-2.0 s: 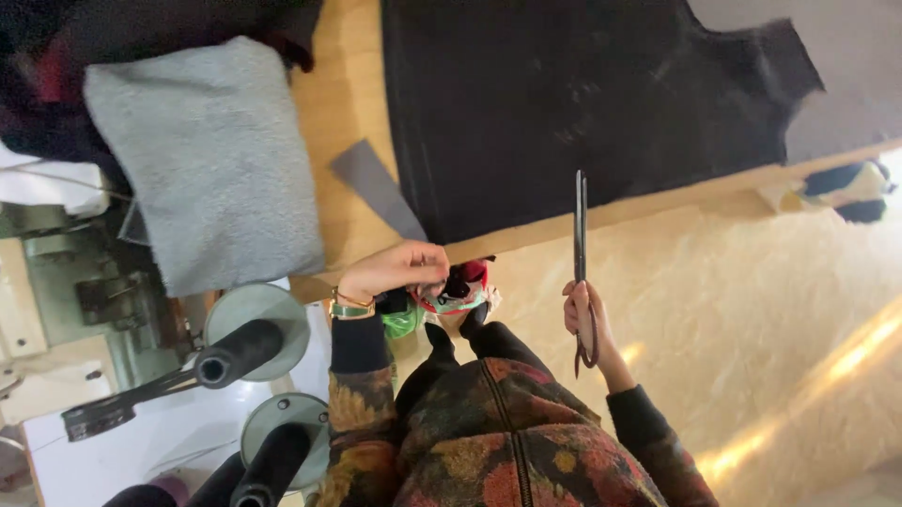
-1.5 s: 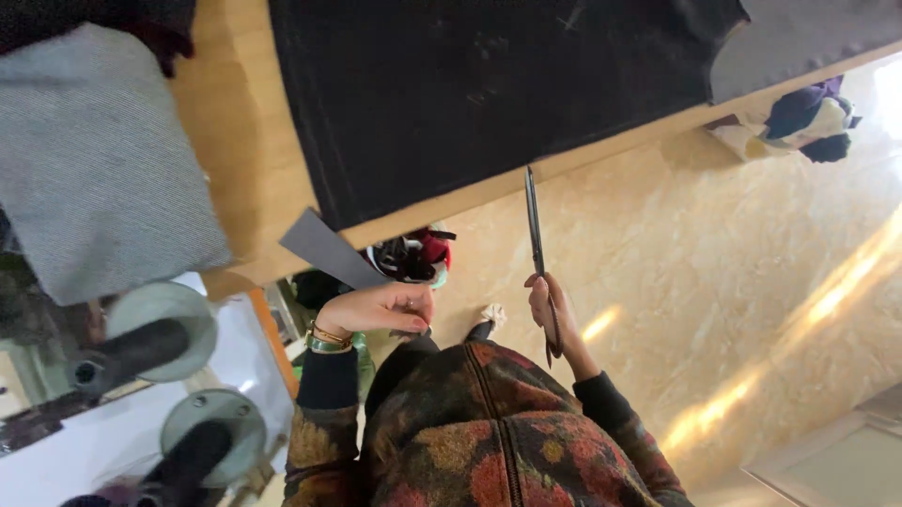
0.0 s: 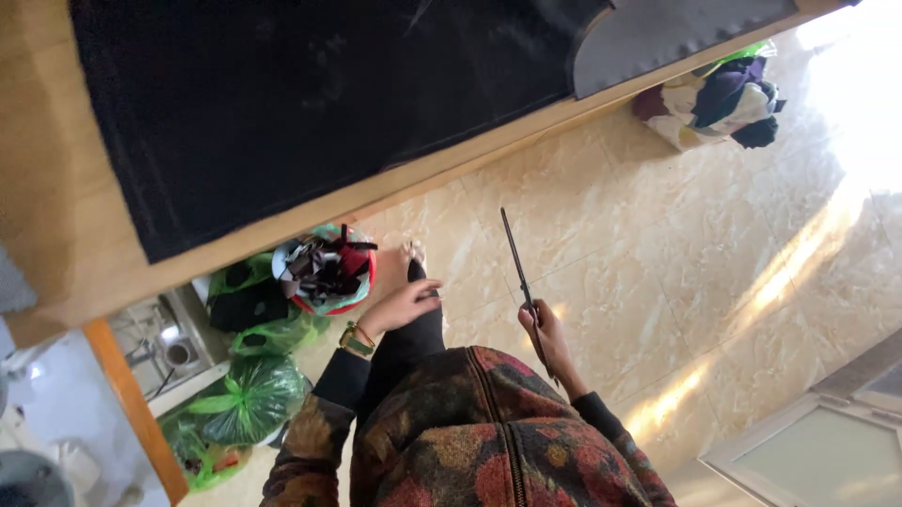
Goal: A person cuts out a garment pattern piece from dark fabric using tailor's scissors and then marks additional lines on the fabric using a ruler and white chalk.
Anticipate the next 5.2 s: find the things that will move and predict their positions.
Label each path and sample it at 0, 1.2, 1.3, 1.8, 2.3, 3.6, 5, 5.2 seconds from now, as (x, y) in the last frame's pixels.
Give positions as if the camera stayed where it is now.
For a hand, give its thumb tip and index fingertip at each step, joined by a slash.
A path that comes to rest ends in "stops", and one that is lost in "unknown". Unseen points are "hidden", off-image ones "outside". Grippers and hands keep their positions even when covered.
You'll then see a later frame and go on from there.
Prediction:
tailor's scissors: (527, 297) outside outside outside stops
left hand: (439, 298)/(441, 282) (543, 19)/outside (549, 11)/outside (566, 3)/outside outside outside (726, 14)/(700, 54) outside/(778, 30)
right hand: (518, 307)/(521, 309) outside outside outside outside (672, 21)/(643, 55) (664, 9)/(631, 57) (698, 8)/(668, 49)

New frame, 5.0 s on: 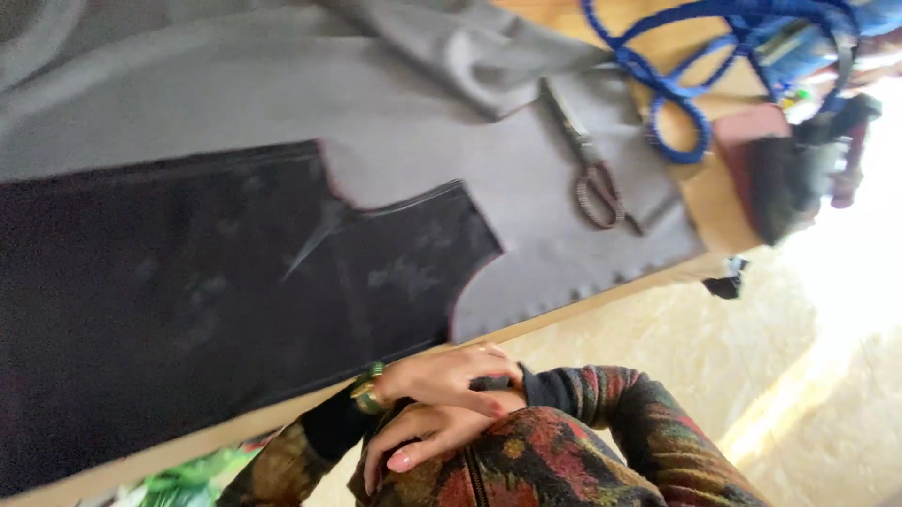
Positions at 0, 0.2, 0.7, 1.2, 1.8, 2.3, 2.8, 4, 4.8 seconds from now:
white tailor's chalk: hidden hidden hidden hidden hidden hidden hidden (522, 2) (522, 24)
left hand: (512, 412)/(526, 393) (606, 372)/(612, 371) (649, 284)/(635, 315) (495, 296)/(492, 282) (482, 312)/(474, 302) (481, 301)/(472, 292) (481, 306)/(472, 296) (485, 304)/(477, 294) (496, 302)/(483, 295)
right hand: (396, 469)/(371, 499) (472, 418)/(446, 446) (566, 360)/(535, 379) (530, 62)/(525, 61) outside unknown

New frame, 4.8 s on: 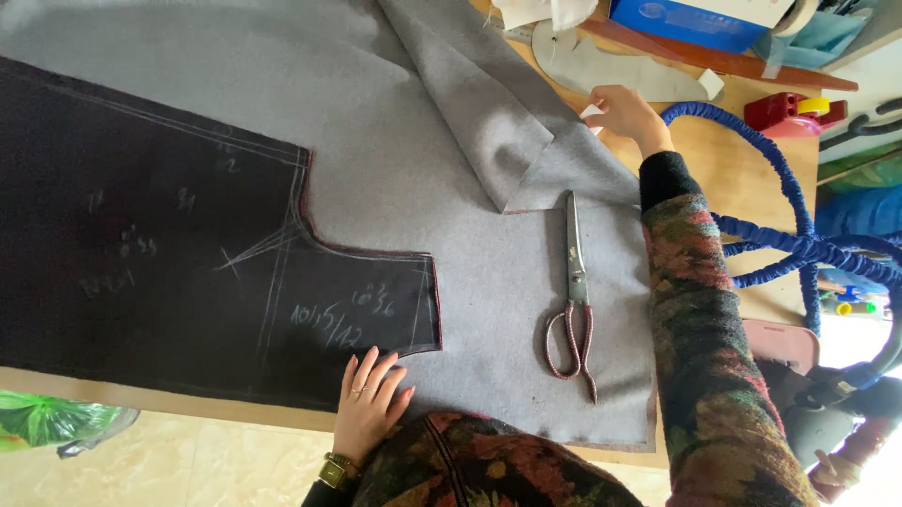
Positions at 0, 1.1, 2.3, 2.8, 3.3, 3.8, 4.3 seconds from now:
white tailor's chalk: (592, 118) (608, 87) (400, 211) (380, 205) (355, 218) (349, 208) (342, 203)
clear ruler with red edge: (569, 96) (578, 76) (299, 261) (276, 261) (261, 267) stops
left hand: (412, 389)/(403, 375) (412, 391)/(403, 375) (345, 387)/(339, 362) (257, 329)/(221, 290) stops
right hand: (586, 120)/(595, 115) (600, 83)/(614, 70) (392, 215)/(401, 207) (366, 209)/(381, 198) (347, 213)/(356, 212) (338, 198)/(349, 199) (333, 198)/(342, 197)

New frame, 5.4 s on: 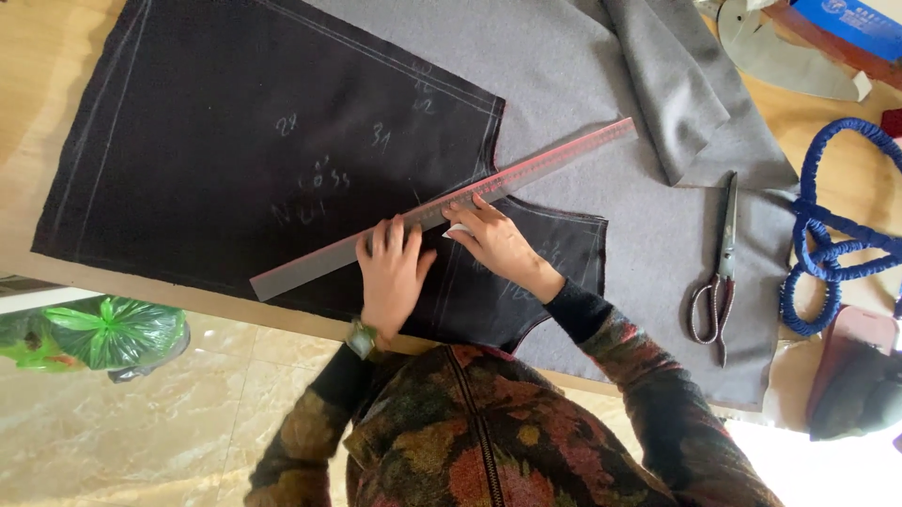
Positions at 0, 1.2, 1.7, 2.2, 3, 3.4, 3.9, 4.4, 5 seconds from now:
black fabric pattern piece with red underside: (317, 172) (306, 160) (305, 211) (309, 212) (310, 208) (311, 210) (309, 212) (297, 204) (294, 206)
white tailor's chalk: (455, 231) (458, 231) hidden hidden (484, 161) (438, 173) (534, 171) (494, 224) (475, 226)
clear ruler with red edge: (445, 208) (461, 199) (533, 171) (530, 173) (561, 171) (561, 171) (561, 171) (450, 228) (442, 229)
left hand: (432, 248)/(414, 228) (403, 79)/(416, 83) (434, 192)/(428, 178) (439, 211)/(432, 205) (428, 222)/(437, 209) (427, 229)/(439, 208) (464, 286)/(460, 264) (398, 119)/(390, 120) (404, 133)/(396, 123)
right hand: (445, 232)/(455, 228) (455, 232)/(449, 220) (449, 238)/(459, 231) (458, 239)/(467, 232) (484, 171)/(480, 158) (434, 172)/(432, 166) (534, 167)/(534, 167) (495, 221)/(491, 214) (478, 223)/(472, 208)

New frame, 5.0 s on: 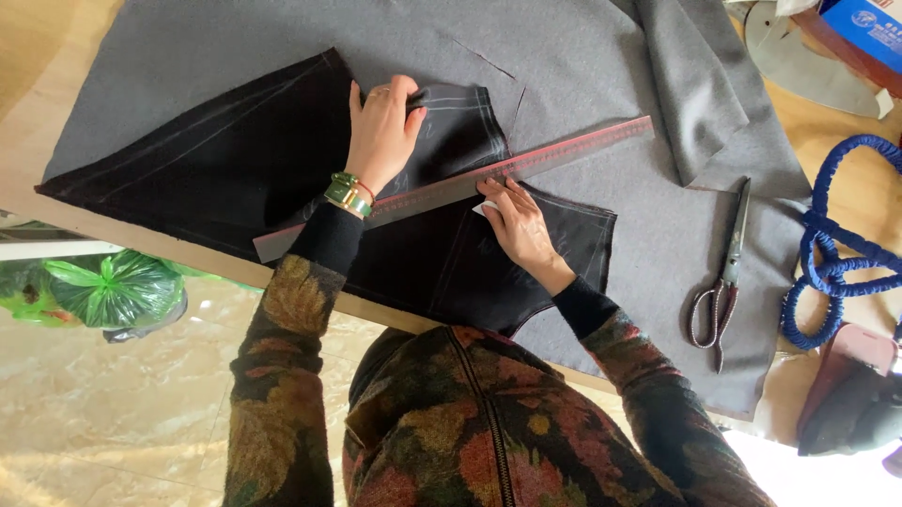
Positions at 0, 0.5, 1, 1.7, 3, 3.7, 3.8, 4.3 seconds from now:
black fabric pattern piece with red underside: (303, 176) (312, 176) (326, 182) (324, 180) (322, 179) (320, 183) (320, 184) (335, 189)
white tailor's chalk: (483, 208) (482, 206) (482, 208) (489, 208) hidden (564, 187) (556, 205) (547, 232)
clear ruler with red edge: (455, 187) (459, 187) (475, 184) (544, 149) stops
left hand: (421, 108)/(414, 95) (446, 160)/(410, 92) (456, 188)/(442, 174) (456, 210)/(464, 191) (453, 207)/(462, 189) (453, 184)/(454, 187) (450, 153)/(447, 155) (444, 154)/(433, 152)
right hand: (487, 206)/(482, 191) (477, 201)/(482, 189) (478, 204)/(487, 200) (483, 206)/(490, 202) (483, 156)/(486, 156) (550, 183)/(551, 183) (553, 200)/(553, 201) (544, 230)/(542, 227)

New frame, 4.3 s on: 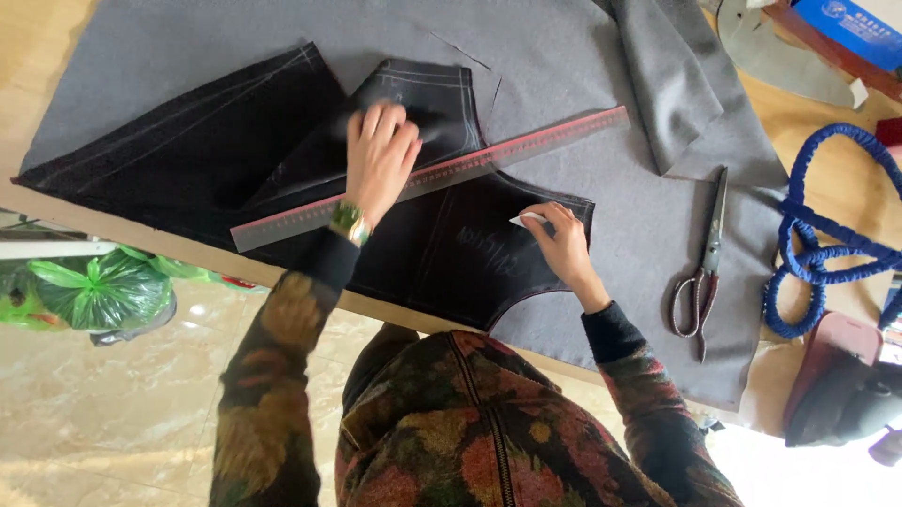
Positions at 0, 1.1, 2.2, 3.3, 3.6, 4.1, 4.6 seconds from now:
black fabric pattern piece with red underside: (310, 176) (329, 167) (329, 167) (311, 168) (309, 168) (299, 160) (277, 153)
white tailor's chalk: (524, 220) (433, 325) (471, 249) (458, 137) (463, 157) (446, 173) (449, 162)
clear ruler with red edge: (431, 177) (411, 284) (410, 264) (406, 267) (405, 267) (404, 266) hidden
left hand: (420, 143)/(409, 141) (407, 259)/(408, 239) (393, 243)/(408, 195) (391, 243)/(404, 192) (390, 243)/(404, 192) (391, 242)/(405, 194) (368, 240)/(390, 194)
right hand: (522, 217)/(520, 215) (426, 318)/(432, 315) (471, 243)/(477, 245) (455, 133)/(453, 136) (454, 154)/(459, 156) (432, 173)/(440, 165) (449, 155)/(448, 155)

